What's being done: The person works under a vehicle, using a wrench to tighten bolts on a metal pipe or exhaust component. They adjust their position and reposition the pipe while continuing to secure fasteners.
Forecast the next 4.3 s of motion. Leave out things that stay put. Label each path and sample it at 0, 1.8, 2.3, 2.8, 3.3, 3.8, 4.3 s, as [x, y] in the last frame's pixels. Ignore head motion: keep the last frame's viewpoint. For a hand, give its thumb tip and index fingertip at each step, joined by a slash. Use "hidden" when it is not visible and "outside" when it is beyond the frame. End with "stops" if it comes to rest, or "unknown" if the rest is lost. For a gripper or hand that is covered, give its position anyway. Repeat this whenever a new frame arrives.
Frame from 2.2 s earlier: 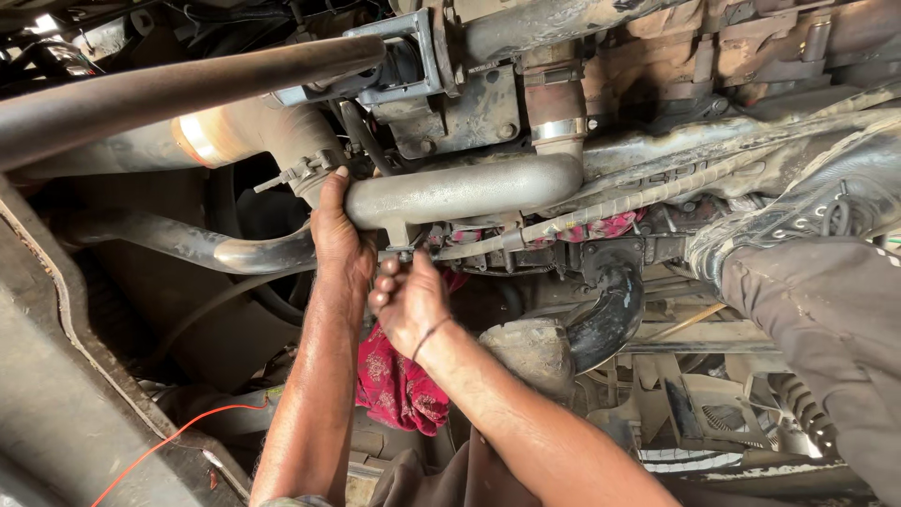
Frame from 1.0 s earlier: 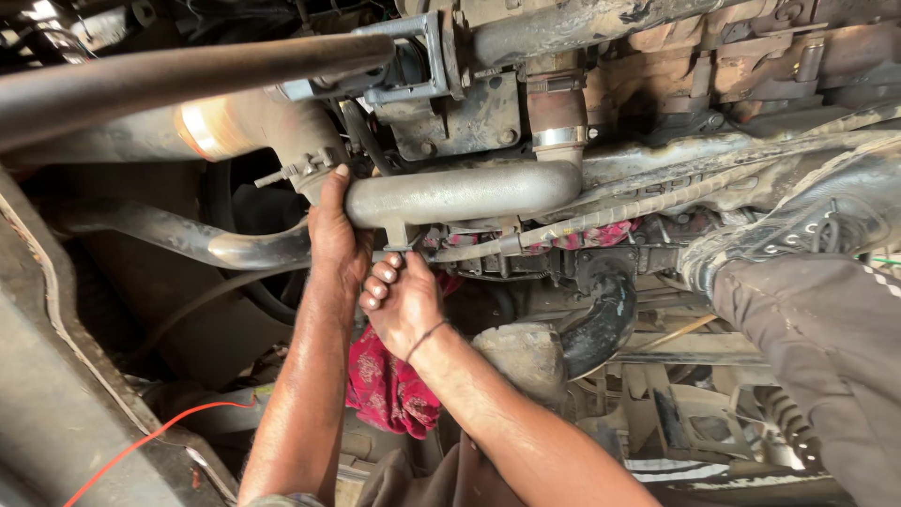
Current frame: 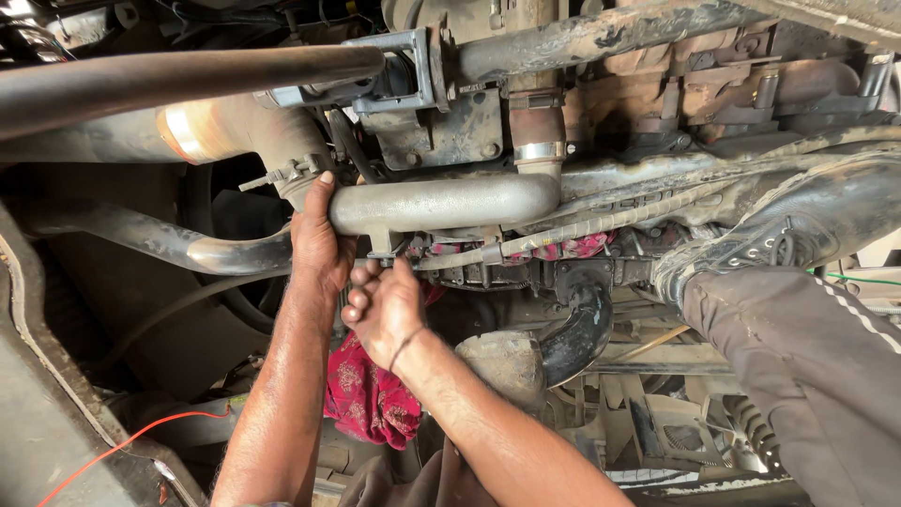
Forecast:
left hand: [323, 175]/[339, 174] [343, 177]/[355, 173] [341, 237]/[353, 230] [316, 181]/[330, 177] [320, 182]/[331, 173] [318, 181]/[330, 176] [331, 178]/[336, 176]

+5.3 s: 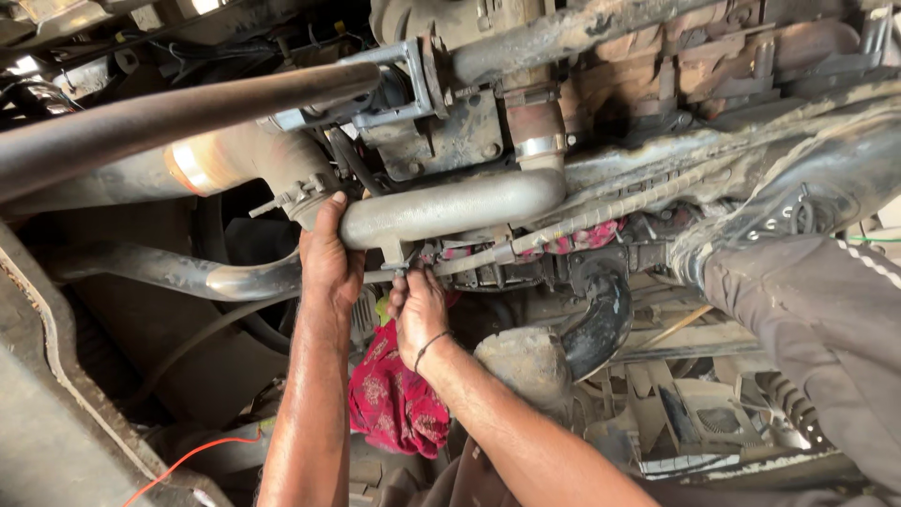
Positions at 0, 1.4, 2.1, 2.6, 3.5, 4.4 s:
small metal bolt: [401, 273] [415, 261] stops
right hand: [414, 262]/[405, 270] [425, 252]/[418, 253] [427, 247]/[417, 256] [428, 245]/[411, 266] [430, 251]/[410, 268] [419, 253]/[411, 265]

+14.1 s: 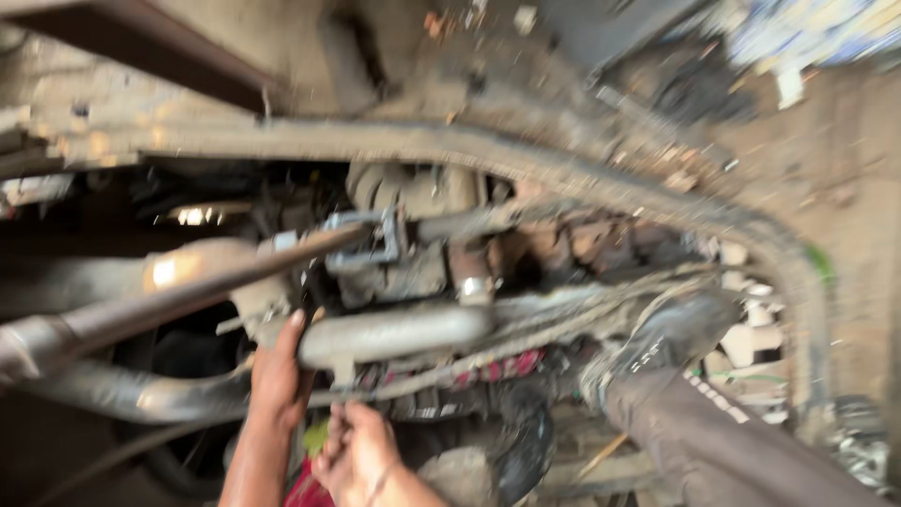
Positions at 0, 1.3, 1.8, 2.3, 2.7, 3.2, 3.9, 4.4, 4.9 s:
grey sheathed cable with metal clamp: [442, 375] [442, 375] [442, 375] [445, 377] [452, 398] [446, 413] [417, 386] [418, 382] [419, 393]
left hand: [298, 316]/[302, 310] [307, 320]/[235, 311] [297, 335]/[242, 333] [403, 384]/[413, 378] [406, 402]/[416, 404] [431, 432]/[427, 384] [403, 394]/[407, 372] [404, 393]/[407, 373] [400, 399]/[413, 368]

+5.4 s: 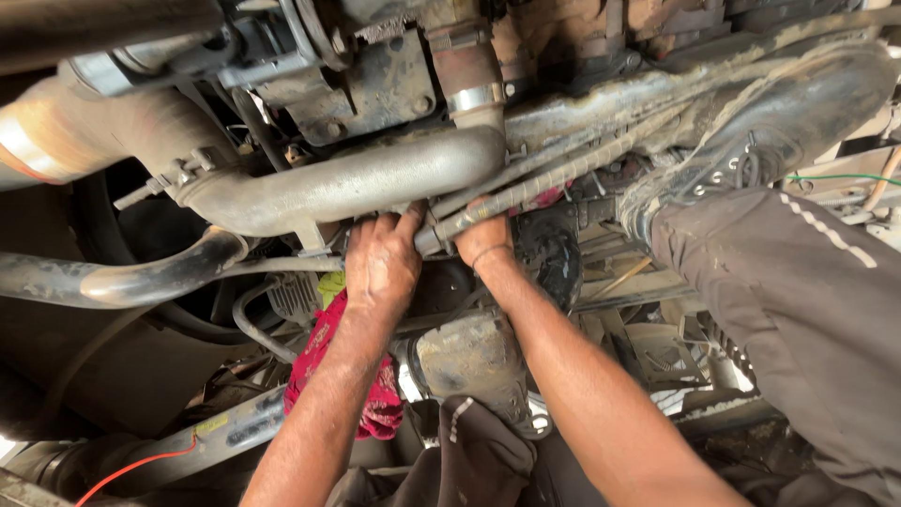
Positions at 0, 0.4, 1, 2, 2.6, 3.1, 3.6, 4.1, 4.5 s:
right hand: [443, 218]/[455, 207] [434, 213]/[446, 207] [438, 202]/[433, 202] [444, 204]/[434, 204] [440, 202]/[430, 201] [440, 204]/[427, 200] [442, 202]/[426, 206] [442, 200]/[427, 202] [439, 201]/[425, 192]

